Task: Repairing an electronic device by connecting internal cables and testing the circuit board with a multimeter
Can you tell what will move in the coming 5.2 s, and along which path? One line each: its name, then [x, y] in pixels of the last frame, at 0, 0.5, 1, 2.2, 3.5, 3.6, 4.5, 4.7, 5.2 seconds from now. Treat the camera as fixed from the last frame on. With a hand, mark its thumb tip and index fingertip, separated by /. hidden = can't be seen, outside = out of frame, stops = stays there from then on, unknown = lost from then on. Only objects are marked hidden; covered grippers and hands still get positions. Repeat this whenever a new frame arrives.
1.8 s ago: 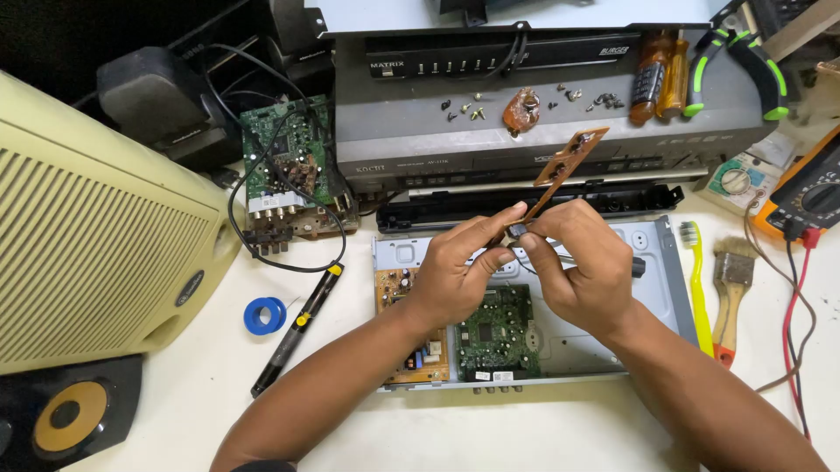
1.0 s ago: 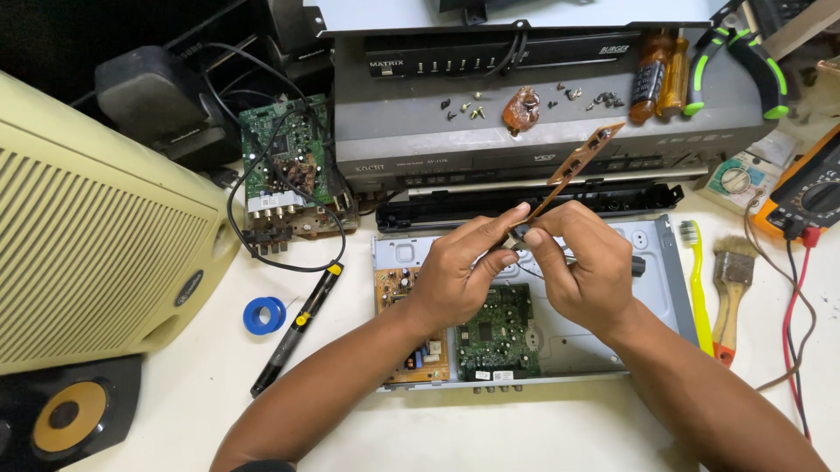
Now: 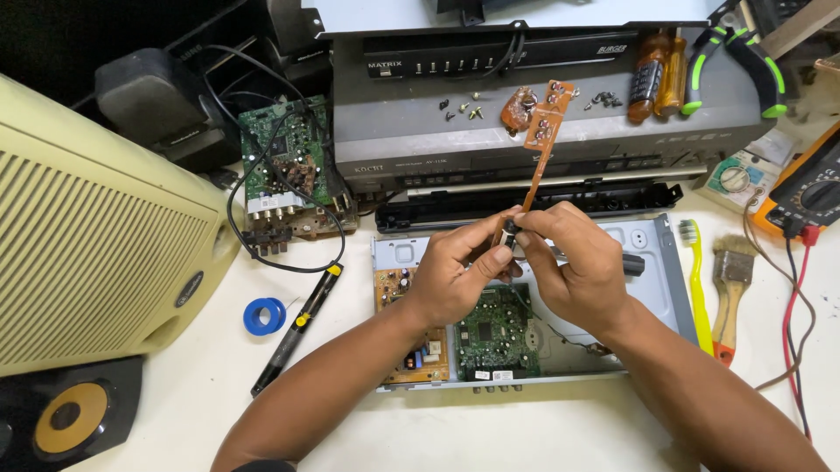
long narrow brown and green circuit board with ribbon cable: [535, 181] [540, 181] [534, 176] [527, 168] [504, 166] [502, 164] [504, 160] [508, 161] [520, 163]
left hand: [508, 248]/[518, 212] [512, 252]/[519, 211] [500, 241]/[511, 199] [496, 275]/[513, 189] [499, 268]/[494, 173] [500, 267]/[493, 174] [510, 258]/[499, 178] [508, 258]/[503, 182] [506, 257]/[509, 185]
right hand: [524, 229]/[514, 221] [526, 228]/[521, 223] [518, 232]/[516, 221] [524, 228]/[519, 209] [519, 234]/[504, 198] [519, 234]/[507, 199] [523, 228]/[512, 230] stops

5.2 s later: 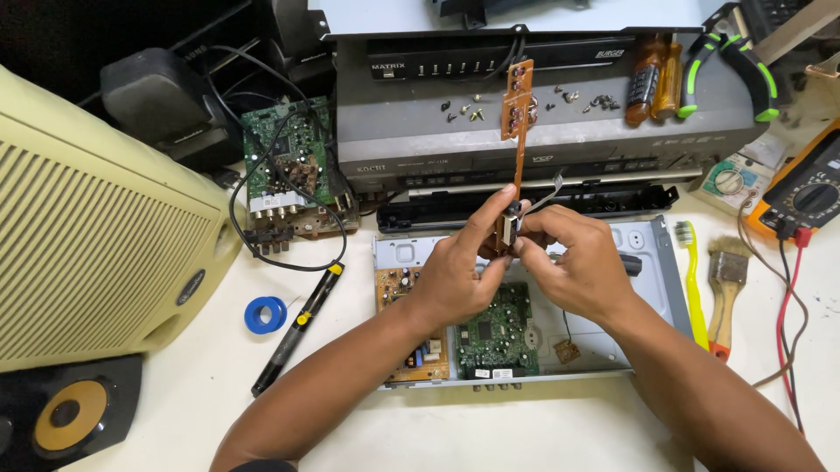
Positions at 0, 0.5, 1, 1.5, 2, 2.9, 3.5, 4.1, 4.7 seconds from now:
long narrow brown and green circuit board with ribbon cable: [520, 163] [518, 164] [514, 159] [517, 163] [527, 172] [487, 156] stops
left hand: [506, 254]/[510, 183] [503, 250]/[511, 183] [494, 248]/[501, 185] [494, 247]/[502, 187] [497, 245]/[513, 192] [487, 236]/[478, 175] [490, 242]/[480, 180] [493, 240]/[488, 183] [499, 241]/[484, 184]

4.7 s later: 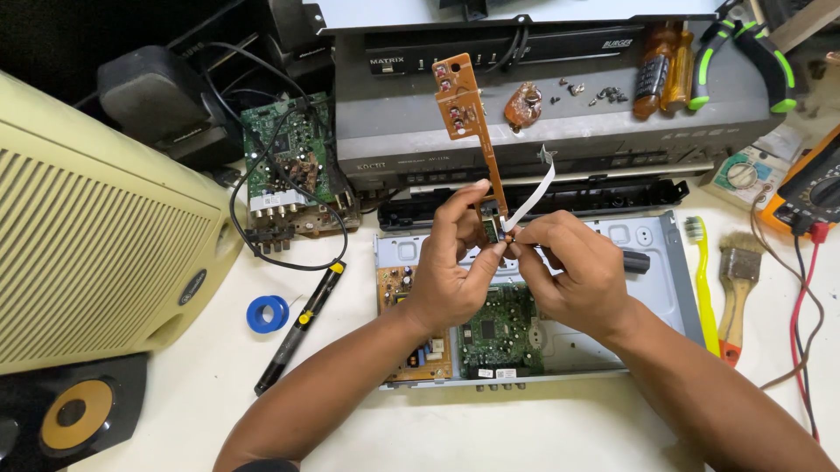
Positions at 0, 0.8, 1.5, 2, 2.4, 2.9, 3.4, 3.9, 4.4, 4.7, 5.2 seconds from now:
long narrow brown and green circuit board with ribbon cable: [490, 157] [506, 169] [488, 154] [490, 152] [494, 152] [507, 162] [520, 171] [489, 154] [526, 156] [531, 158] [548, 175]
left hand: [501, 240]/[485, 182] [504, 247]/[500, 203] [497, 242]/[496, 198] [499, 237]/[495, 185] [497, 239]/[496, 188] [498, 232]/[500, 185] [498, 237]/[506, 192] [497, 239]/[495, 187] [489, 244]/[494, 176] [494, 252]/[501, 179] [496, 260]/[505, 185]
right hand: [521, 234]/[513, 240] [523, 241]/[514, 228] [521, 234]/[510, 222] [520, 233]/[510, 230] [522, 231]/[519, 228] [528, 232]/[522, 227] [528, 232]/[521, 231] [525, 235]/[518, 229] [512, 256]/[510, 248] [516, 257]/[510, 250] [516, 267]/[514, 265]

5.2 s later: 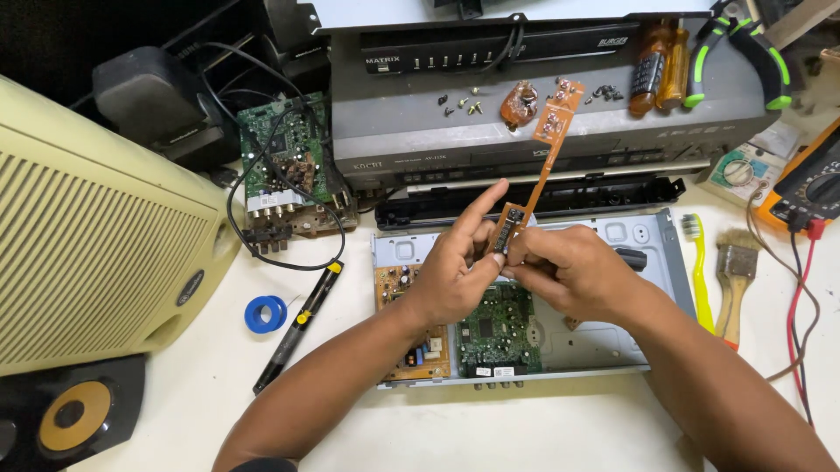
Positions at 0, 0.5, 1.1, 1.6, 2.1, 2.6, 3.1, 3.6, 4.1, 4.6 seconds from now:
long narrow brown and green circuit board with ribbon cable: [545, 173] [525, 156] [501, 147] [476, 152] [467, 160] [465, 161] [464, 161] [471, 161] [475, 161] [493, 146]
left hand: [493, 259]/[501, 184] [487, 247]/[494, 178] [508, 263]/[489, 172] [519, 268]/[482, 181] [523, 269]/[485, 183] [526, 269]/[485, 182] [524, 267]/[483, 183] [525, 277]/[482, 181] [507, 261]/[474, 185] [498, 249]/[476, 173]
right hand: [513, 265]/[511, 264] [509, 250]/[507, 242] [521, 237]/[513, 235] [517, 239]/[511, 238] [521, 244]/[511, 244] [518, 255]/[517, 250] [513, 255]/[516, 255] [519, 238]/[510, 236] [522, 230]/[506, 239] [519, 230]/[509, 236]

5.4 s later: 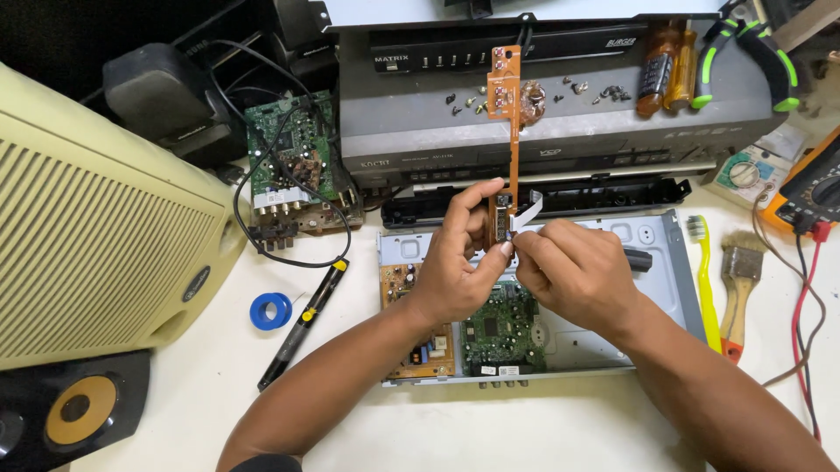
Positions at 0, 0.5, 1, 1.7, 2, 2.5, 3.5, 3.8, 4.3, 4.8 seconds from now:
long narrow brown and green circuit board with ribbon cable: [514, 152] [509, 151] [513, 151] [515, 165] [517, 173] [533, 160] [539, 237] [540, 244] [538, 238] [547, 231]
left hand: [508, 244]/[503, 178] [506, 244]/[498, 180] [507, 244]/[502, 184] [492, 231]/[503, 196] [475, 219]/[502, 206] [511, 241]/[513, 181] [493, 244]/[521, 216] [481, 254]/[507, 226] [482, 257]/[503, 228] [484, 237]/[502, 212]
right hand: [536, 237]/[525, 249] [534, 237]/[525, 252] [531, 228]/[525, 209] [519, 240]/[517, 230] [512, 245]/[514, 234] [530, 229]/[527, 225] [549, 218]/[556, 223] [566, 205]/[571, 213] [629, 216]/[640, 211] [711, 292]/[721, 283]

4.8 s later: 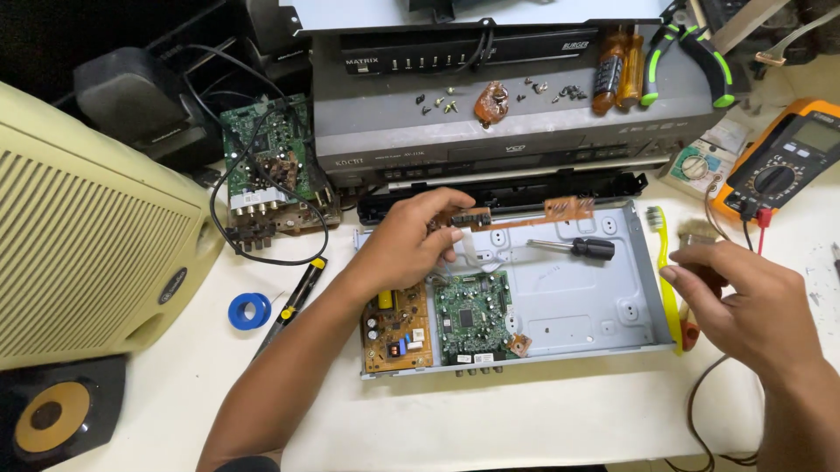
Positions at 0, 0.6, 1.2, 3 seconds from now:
long narrow brown and green circuit board with ribbon cable: [514, 222] [505, 206] [501, 231] [506, 225]
left hand: [456, 228]/[472, 205] [422, 216]/[433, 216] [452, 258]/[455, 241] [441, 255]/[440, 234]
right hand: [667, 274]/[676, 266] [664, 282]/[670, 280] [679, 300]/[684, 299] [770, 359]/[779, 349]

